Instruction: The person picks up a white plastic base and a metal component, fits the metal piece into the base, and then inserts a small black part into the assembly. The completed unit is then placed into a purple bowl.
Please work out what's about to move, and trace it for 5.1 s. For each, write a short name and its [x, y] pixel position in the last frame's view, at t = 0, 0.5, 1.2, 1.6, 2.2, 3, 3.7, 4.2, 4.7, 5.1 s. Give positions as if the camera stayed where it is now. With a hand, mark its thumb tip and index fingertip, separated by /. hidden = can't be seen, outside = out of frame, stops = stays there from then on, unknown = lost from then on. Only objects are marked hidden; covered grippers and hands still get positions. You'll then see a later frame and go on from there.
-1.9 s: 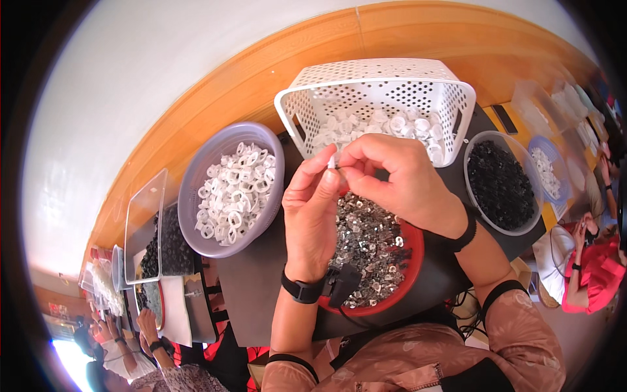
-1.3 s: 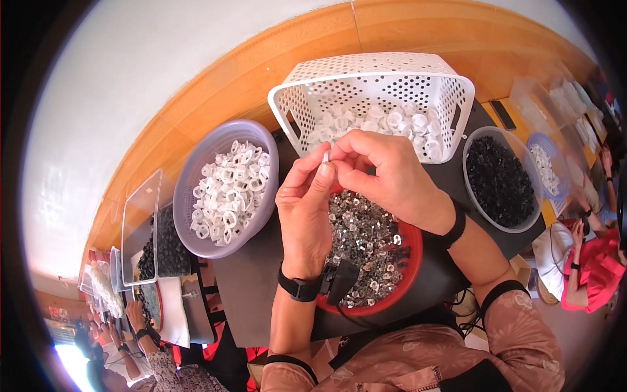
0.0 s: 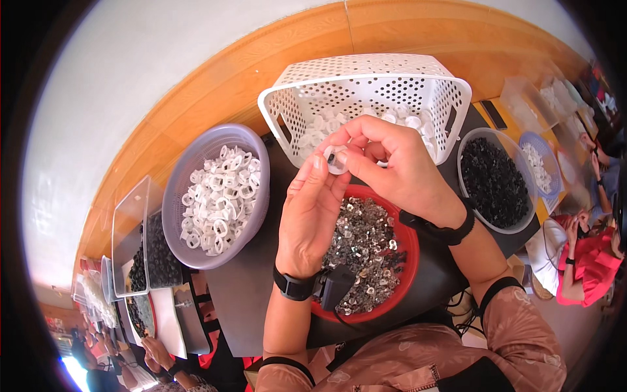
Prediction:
round white plastic base: [336, 160] [339, 160] [355, 174] hidden hidden hidden hidden hidden hidden hidden
round white plastic base: hidden hidden hidden hidden [420, 160] [387, 284] [376, 288] [383, 288] [354, 279] [343, 278]
small metal clip: [332, 160] [342, 166] [354, 174] hidden hidden hidden hidden hidden hidden hidden
left hand: [317, 154]/[337, 134] [322, 162]/[331, 148] [325, 173]/[345, 159] [236, 176]/[285, 151] [339, 293]/[351, 284] [374, 289]/[371, 258] [352, 284]/[374, 268] [362, 286]/[373, 259] [337, 289]/[345, 259] [326, 287]/[337, 261]
right hand: [343, 157]/[340, 152] [345, 160]/[338, 147] [415, 92]/[411, 92] [422, 147]/[419, 145] [426, 153]/[423, 149] [408, 279]/[402, 273] [386, 301]/[381, 276] [390, 303]/[390, 278] [396, 284]/[397, 258] [399, 239]/[399, 236]

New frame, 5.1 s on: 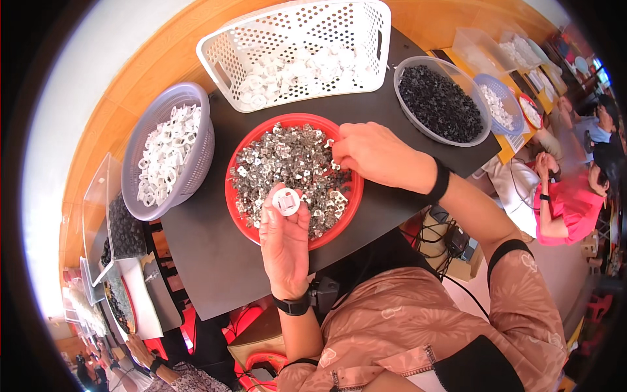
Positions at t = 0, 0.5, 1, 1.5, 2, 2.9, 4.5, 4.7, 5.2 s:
round white plastic base: [286, 202] [286, 203] [298, 202] [302, 203] [302, 204] [312, 197] [261, 110] [239, 90] [237, 81]
small metal clip: hidden hidden hidden hidden hidden [312, 185] [261, 111] [243, 90] [237, 81]
left hand: [269, 211]/[279, 186] [269, 212]/[277, 186] [282, 206]/[287, 183] [285, 206]/[293, 185] [284, 208]/[293, 185] [295, 197]/[303, 175] [251, 126]/[254, 99] [231, 98]/[233, 76] [230, 88]/[234, 72]
right hand: [342, 160]/[342, 157] [334, 157]/[334, 158] [334, 149]/[331, 149] [344, 156]/[347, 156] [335, 153]/[338, 153] [327, 187]/[331, 179] [271, 108]/[272, 106] [249, 84]/[249, 83] [248, 78]/[250, 74]

